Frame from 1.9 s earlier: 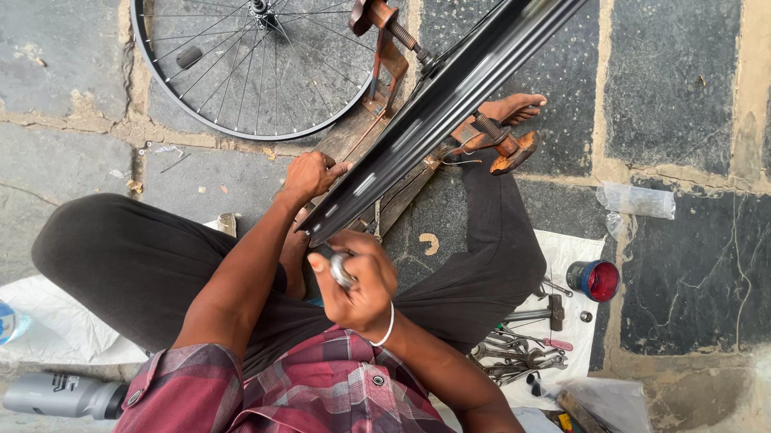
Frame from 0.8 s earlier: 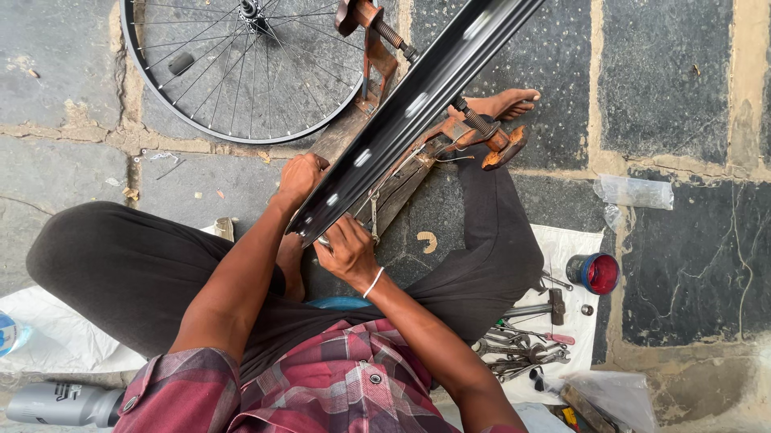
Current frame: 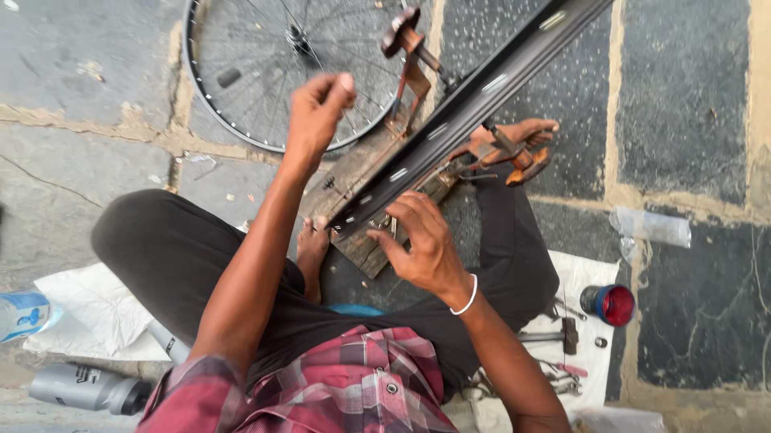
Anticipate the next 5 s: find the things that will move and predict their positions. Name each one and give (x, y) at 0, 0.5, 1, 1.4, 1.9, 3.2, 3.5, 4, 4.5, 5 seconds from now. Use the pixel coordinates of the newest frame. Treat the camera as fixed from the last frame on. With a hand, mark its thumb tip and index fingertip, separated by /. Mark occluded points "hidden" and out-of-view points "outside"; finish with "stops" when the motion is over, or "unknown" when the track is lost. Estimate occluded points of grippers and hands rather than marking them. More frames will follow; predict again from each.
black spoked bicycle wheel: (470, 103) (480, 105) (488, 100) (487, 104) (497, 111) (412, 101) (421, 100) (420, 100) (452, 106) (444, 105)
left hand: (347, 81)/(352, 92) (389, 225)/(375, 182) (413, 212)/(402, 150) (418, 222)/(424, 162) (450, 189)/(424, 146) (301, 239)/(305, 232) (331, 240)/(315, 215) (332, 237)/(317, 220) (341, 228)/(318, 210) (340, 231)/(328, 217)
right hand: (375, 234)/(386, 214) (398, 211)/(376, 177) (404, 181)/(435, 158) (414, 197)/(434, 165) (434, 158)/(458, 117) (363, 212)/(366, 202) stops

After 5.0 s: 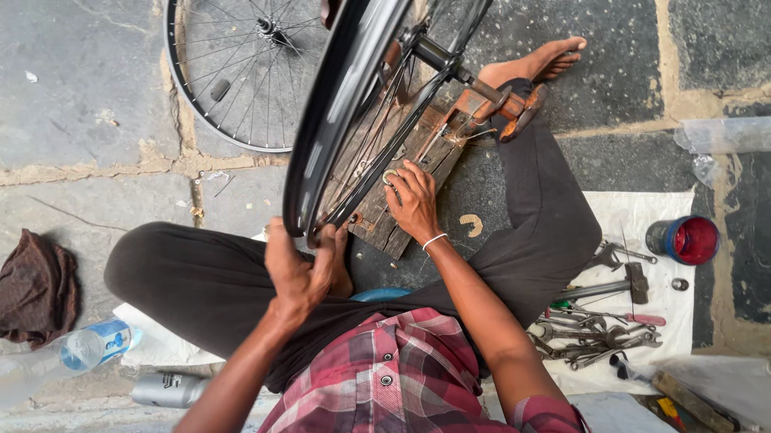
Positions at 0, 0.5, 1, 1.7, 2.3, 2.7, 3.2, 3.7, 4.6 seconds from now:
black spoked bicycle wheel: (419, 51) (419, 47) (397, 36) (401, 40) (408, 42) (412, 54) (417, 50) (423, 60) (419, 59)
small round metal spoke key: (390, 177) (381, 194) hidden hidden hidden hidden (413, 195) (394, 182) (392, 182)
left hand: (330, 223)/(314, 211) (323, 242)/(300, 223) (328, 223)/(291, 177) (332, 209)/(309, 147) (336, 205)/(309, 141) (363, 158)/(317, 59) (272, 186)/(291, 190) (328, 230)/(330, 225) (354, 233)/(333, 211)
right hand: (388, 188)/(390, 177) (380, 206)/(382, 194) (336, 205)/(307, 160) (311, 169)/(302, 118) (323, 184)/(341, 128) (374, 117)/(384, 72) (408, 196)/(404, 195) (391, 193)/(394, 182) (389, 193)/(393, 182)

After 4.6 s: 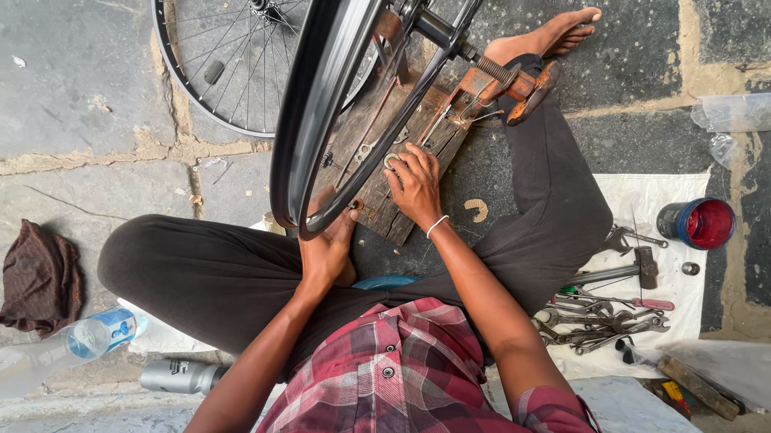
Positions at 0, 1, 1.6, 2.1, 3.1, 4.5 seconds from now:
black spoked bicycle wheel: (419, 26) (422, 29) (422, 30) (421, 12) (418, 19) (502, 11)
small round metal spoke key: (392, 161) (394, 162) (394, 165) hidden hidden (433, 195)
left hand: (351, 213)/(329, 191) (338, 186)/(282, 146) (348, 210)/(336, 193) (323, 229)/(282, 194) (351, 189)/(320, 104) (383, 138)/(366, 149)
right hand: (388, 172)/(392, 161) (390, 171)/(394, 160) (389, 172)/(393, 162) (340, 211)/(335, 195) (318, 192)/(350, 123) (432, 198)/(432, 200)

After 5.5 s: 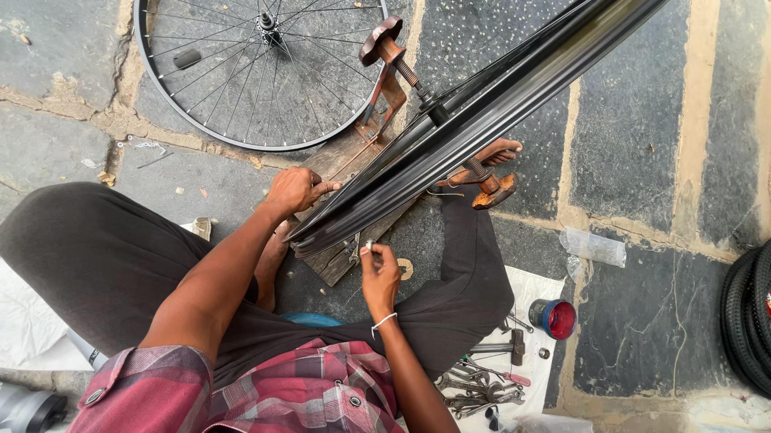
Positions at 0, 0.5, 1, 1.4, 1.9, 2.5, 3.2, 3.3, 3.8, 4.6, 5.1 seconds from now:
black spoked bicycle wheel: (448, 130) (449, 129) (424, 131) (387, 121) (385, 119) (397, 122) (484, 145) (475, 140) (402, 122) (468, 127) (491, 147)
small round metal spoke key: (366, 248) (353, 232) (340, 216) (332, 219) (334, 218) (331, 219) (332, 218) (330, 216) (333, 217) (379, 233) (415, 206)
left hand: (340, 188)/(313, 198) (342, 187)/(318, 194) (272, 135)/(281, 132) (285, 277)/(276, 254) (291, 267)/(283, 250) (300, 257)/(281, 237) (395, 230)/(376, 180) (384, 225)/(367, 190) (302, 259)/(283, 239) (350, 247)/(336, 192) (400, 239)/(393, 172)
right hand: (364, 249)/(368, 249) (350, 235)/(354, 228) (334, 225)/(339, 214) (327, 228)/(331, 217) (329, 227)/(333, 217) (328, 227)/(330, 218) (328, 226)/(331, 216) (328, 226)/(330, 216) (328, 225)/(331, 216) (373, 224)/(393, 205) (402, 209)/(414, 188)

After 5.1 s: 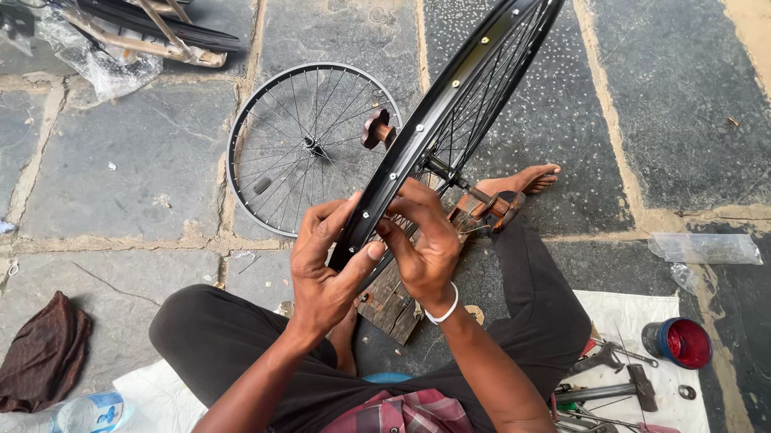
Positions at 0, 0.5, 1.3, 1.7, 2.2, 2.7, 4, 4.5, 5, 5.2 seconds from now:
black spoked bicycle wheel: (434, 162) (433, 165) (436, 163) (432, 144) (438, 181) (436, 177) (430, 178) stops
small round metal spoke key: (388, 221) hidden hidden hidden (439, 268) hidden hidden hidden hidden hidden
left hand: (381, 248)/(358, 198) (382, 249)/(357, 195) (391, 234)/(380, 182) (430, 185)/(404, 102) (294, 259)/(332, 267) (313, 289)/(323, 292) (341, 319)/(346, 316) (359, 307)/(355, 302) (366, 300)/(352, 286) (362, 302)/(350, 287)
right hand: (378, 226)/(384, 208) (375, 215)/(380, 190) (381, 226)/(400, 189) (427, 182)/(427, 146) (437, 271)/(431, 272) (400, 267)/(419, 291) stops

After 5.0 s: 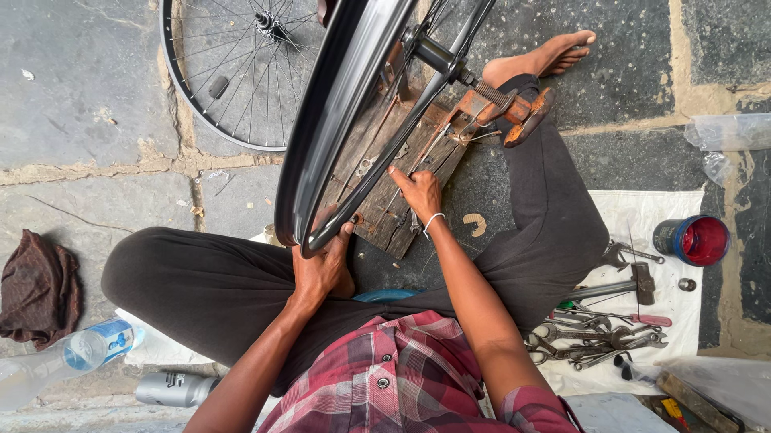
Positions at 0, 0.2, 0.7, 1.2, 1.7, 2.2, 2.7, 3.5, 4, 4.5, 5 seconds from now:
black spoked bicycle wheel: (422, 51) (422, 50) (433, 51) (433, 53) (425, 55) (435, 36) (417, 77) (387, 100) (417, 70) (472, 50) (508, 58)
small round metal spoke key: hidden hidden hidden hidden hidden (360, 211) (367, 195) (388, 148) (434, 228) (444, 218) (448, 216)
left hand: (350, 225)/(335, 207) (347, 226)/(332, 207) (212, 254)/(197, 212) (333, 216)/(294, 187) (347, 231)/(340, 215) (335, 245)/(310, 220) (350, 229)/(303, 161) (357, 195)/(272, 40) (253, 205)/(277, 209) (381, 157)/(376, 158) (395, 154)/(376, 172)
right hand: (394, 170)/(412, 193) (394, 168)/(412, 192) (392, 168)/(409, 193) (394, 169)/(413, 194) (393, 172)/(413, 197) (366, 231)/(370, 209) (338, 202)/(343, 162) (380, 149)/(396, 94) (438, 215)/(435, 218) (447, 214)/(446, 220) (449, 212)/(447, 218)

